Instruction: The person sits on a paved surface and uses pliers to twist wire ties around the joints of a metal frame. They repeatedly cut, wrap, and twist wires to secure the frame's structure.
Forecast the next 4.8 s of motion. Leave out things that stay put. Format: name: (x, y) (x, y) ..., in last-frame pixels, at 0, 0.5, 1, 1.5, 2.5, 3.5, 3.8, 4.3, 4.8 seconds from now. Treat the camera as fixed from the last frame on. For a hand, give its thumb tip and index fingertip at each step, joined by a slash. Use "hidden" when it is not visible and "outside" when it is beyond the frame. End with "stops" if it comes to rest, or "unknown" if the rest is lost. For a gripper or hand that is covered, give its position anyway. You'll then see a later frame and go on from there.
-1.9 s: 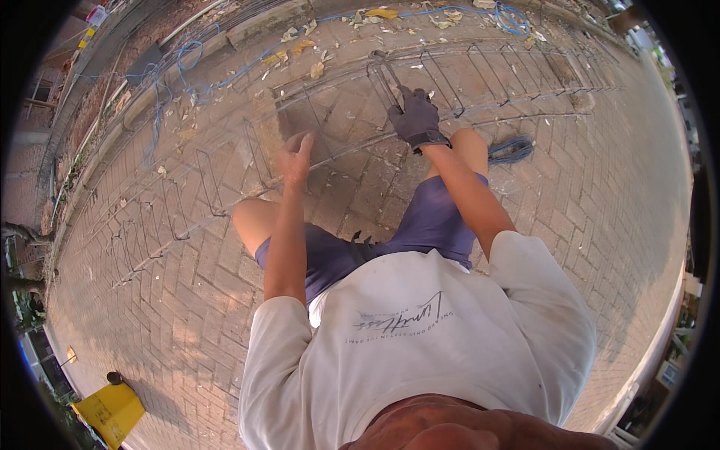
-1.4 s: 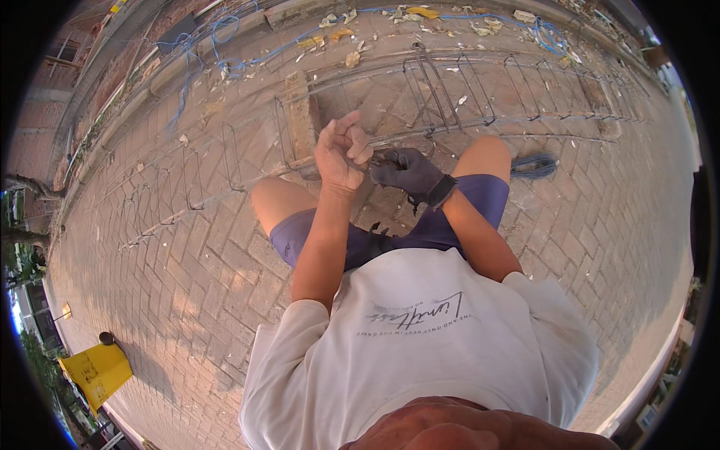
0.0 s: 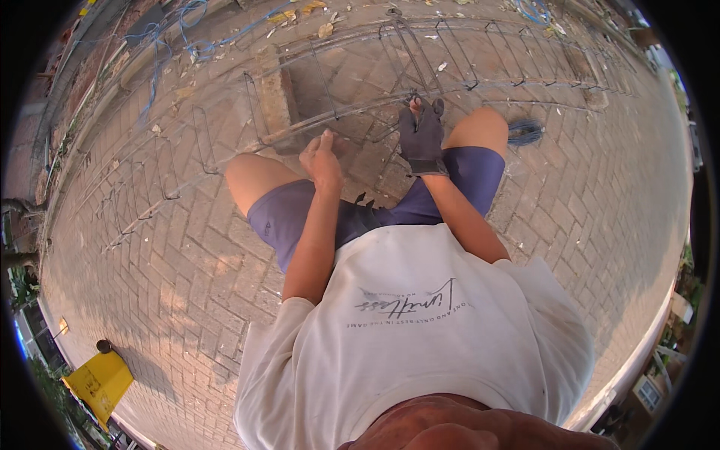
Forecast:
thin wire tie: (341, 135) (345, 141) (351, 138) (334, 115) (331, 120) (331, 113) stops
left hand: (330, 132)/(337, 135) (333, 126)/(340, 130) (341, 131)/(334, 127) (327, 99)/(321, 90) (320, 124)/(320, 124) (311, 108)/(306, 106) (317, 108)/(309, 110) (311, 107)/(307, 105) (331, 122)/(330, 120)
right hand: (399, 111)/(402, 105) (356, 155)/(359, 151) (360, 159)/(363, 154) (340, 123)/(342, 133) (336, 123)/(338, 121) (339, 121)/(338, 119) (337, 122)/(336, 119) (338, 122)/(337, 119) (335, 120)/(333, 123)

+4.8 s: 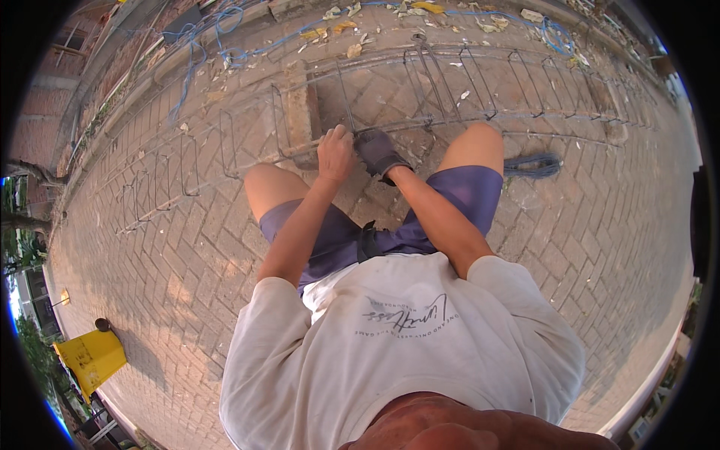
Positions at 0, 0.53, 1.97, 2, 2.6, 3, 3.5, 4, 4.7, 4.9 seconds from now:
long steel pliers: (433, 75) (433, 75) (433, 75) (433, 75) (433, 75) (433, 75) (433, 75) (435, 72) (400, 160) (388, 160)
thin wire tie: (353, 134) (355, 135) (363, 145) (363, 144) (364, 141) (362, 145) (360, 132) (360, 133) (362, 134) (368, 135)
left hand: (350, 141)/(349, 140) (354, 143)/(355, 140) (377, 144)/(380, 138) (376, 143)/(380, 138) (366, 139)/(368, 142) (363, 126)/(365, 135) (356, 124)/(337, 115) (354, 122)/(344, 116) (367, 124)/(362, 133) (371, 125)/(364, 135)
right hand: (355, 140)/(353, 143) (360, 141)/(359, 143) (362, 161)/(369, 150) (362, 162)/(368, 150) (362, 136)/(369, 136) (358, 159)/(367, 160) (437, 95)/(455, 91) (435, 93)/(449, 94) (425, 191)/(429, 188) (420, 195)/(424, 185)

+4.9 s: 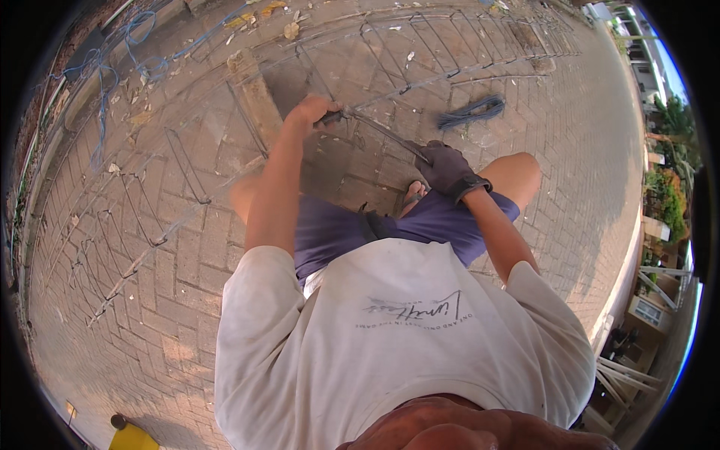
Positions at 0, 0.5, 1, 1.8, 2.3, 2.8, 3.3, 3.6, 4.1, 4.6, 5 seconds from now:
long steel pliers: (388, 135) (389, 127) (388, 127) (393, 141) (389, 96) (378, 64) (397, 113) (365, 77) (368, 68) (397, 100) (371, 68)
left hand: (342, 103)/(335, 115) (345, 102)/(340, 110) (340, 102)/(335, 102) (353, 112)/(332, 90) (414, 95)/(410, 87) (396, 67)/(393, 60) (435, 107)/(428, 107) (399, 55)/(393, 52) (390, 49)/(386, 44) (429, 94)/(426, 85) (396, 58)/(392, 47)
right hand: (420, 161)/(416, 151) (432, 154)/(415, 132) (439, 159)/(416, 139) (431, 180)/(427, 145) (442, 72)/(438, 62) (408, 27)/(412, 19) (450, 119)/(453, 104) (393, 25)/(394, 17) (388, 16)/(390, 12) (455, 90)/(447, 73) (391, 29)/(394, 15)

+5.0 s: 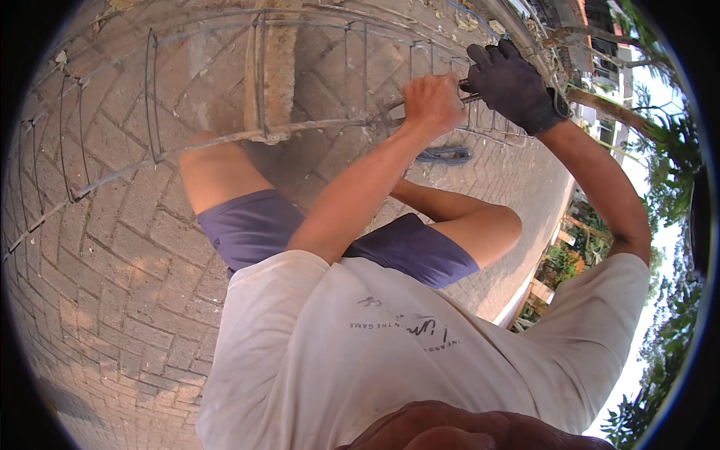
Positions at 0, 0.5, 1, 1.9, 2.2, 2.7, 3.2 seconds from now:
long steel pliers: (430, 103) (427, 102) (412, 163) (398, 176) (422, 182) (385, 149) (388, 158)
thin wire tie: (368, 121) (367, 122) (372, 126) (371, 127) (404, 140) hidden hidden
left hand: (448, 104)/(450, 91) (445, 103)/(447, 89) (424, 179)/(431, 171) (395, 204)/(406, 189) (424, 139)/(426, 99) (328, 101)/(325, 100) (314, 94)/(322, 77)
right hand: (472, 84)/(484, 75) (480, 83)/(481, 79) (427, 210)/(438, 208) (411, 218)/(407, 215) (433, 243)/(417, 245) (414, 213)/(395, 192) (431, 221)/(400, 202)

